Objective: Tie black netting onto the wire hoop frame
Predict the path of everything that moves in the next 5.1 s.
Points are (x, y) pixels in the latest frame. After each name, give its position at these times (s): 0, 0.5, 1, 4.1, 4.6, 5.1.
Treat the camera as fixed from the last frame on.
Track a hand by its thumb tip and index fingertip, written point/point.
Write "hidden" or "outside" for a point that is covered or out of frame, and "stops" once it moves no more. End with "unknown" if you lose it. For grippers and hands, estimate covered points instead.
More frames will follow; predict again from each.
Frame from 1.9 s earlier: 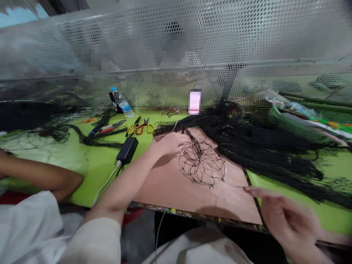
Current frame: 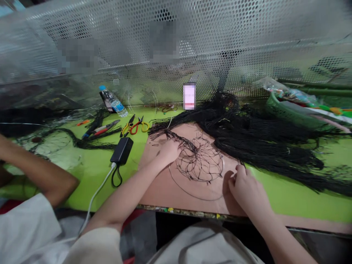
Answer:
wire hoop with black netting: (199, 160) (195, 174) hidden (196, 174) stops
long silver wire: (197, 197) (196, 201) (194, 203) (185, 207) (191, 206) (192, 203)
left hand: (181, 147)/(180, 147) (174, 158)/(182, 153) unknown
right hand: (233, 175)/(234, 172) (230, 174)/(233, 173) (226, 181)/(228, 175) (240, 185)/(243, 192) (229, 170)/(232, 172) (218, 167)/(221, 170)

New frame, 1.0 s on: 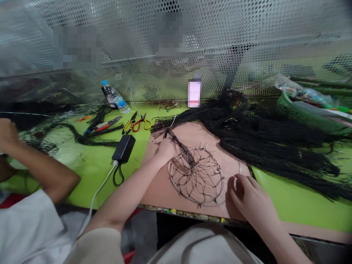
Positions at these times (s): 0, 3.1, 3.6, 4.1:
long silver wire: (197, 205) (188, 209) (194, 207) (195, 205)
right hand: (232, 183)/(234, 177) (246, 188)/(249, 195) (235, 172)/(237, 174) (223, 169)/(227, 172)

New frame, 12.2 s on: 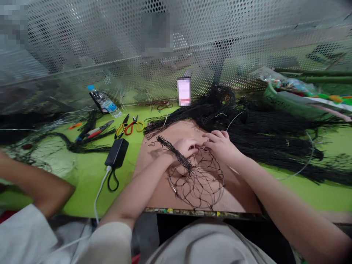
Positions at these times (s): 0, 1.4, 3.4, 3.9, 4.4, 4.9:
wire hoop with black netting: (197, 178) (200, 180) (191, 185) stops
right hand: (206, 146)/(205, 148) (209, 148)/(207, 151) (212, 152)/(211, 159) (210, 153)/(208, 156) (210, 151)/(207, 156) (208, 151)/(204, 152)

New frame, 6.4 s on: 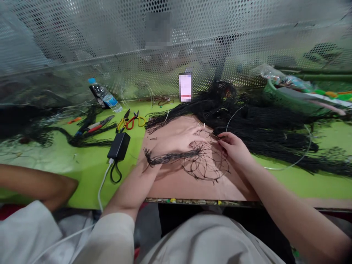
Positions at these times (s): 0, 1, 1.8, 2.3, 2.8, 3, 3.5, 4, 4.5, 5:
wire hoop with black netting: (205, 158) (199, 159) (201, 161) (201, 161) (201, 161) (201, 161) (199, 160) (182, 153) (183, 151) (187, 151)
long silver wire: (301, 158) (249, 161) hidden hidden (288, 243) (242, 246) (203, 224) (190, 200) (199, 197) (203, 197)
left hand: (193, 148)/(207, 144) (181, 138)/(178, 143) (196, 169)/(199, 170) (163, 149)/(165, 150) (192, 166)/(196, 161) (182, 177)/(193, 173) (175, 159)/(172, 150) (161, 150)/(162, 147) (162, 149)/(162, 146) (165, 148)/(164, 146)
right hand: (216, 141)/(217, 138) (263, 154)/(270, 145) unknown

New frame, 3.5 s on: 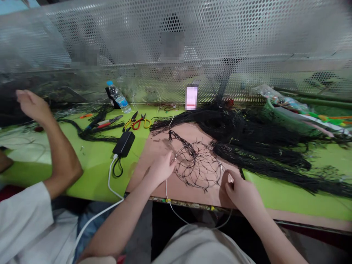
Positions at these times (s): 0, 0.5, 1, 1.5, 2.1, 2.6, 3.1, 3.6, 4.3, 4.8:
wire hoop with black netting: (198, 165) (182, 157) (183, 156) (186, 156) (187, 155) (186, 154) (188, 152) (188, 153) (185, 152) (183, 152)
long silver wire: (195, 227) (185, 202) (194, 200) (198, 201) (197, 201) (196, 201) (199, 202) (199, 203) (194, 205) (196, 204)
left hand: (175, 161)/(173, 152) (163, 151)/(164, 148) (164, 150)/(164, 148) (166, 150)/(166, 148) (166, 150)/(165, 148) (167, 150)/(166, 148) (171, 147)/(171, 143) (164, 148)/(167, 146) (168, 128)/(173, 135) (192, 158)/(194, 158)
right hand: (229, 182)/(226, 174) (208, 158)/(206, 156) (190, 131)/(193, 127) (194, 128)/(194, 125) (195, 119)/(192, 120) (201, 89)/(204, 86) (202, 110)/(202, 111) (220, 87)/(218, 83) (195, 133)/(188, 138) (197, 134)/(191, 135)

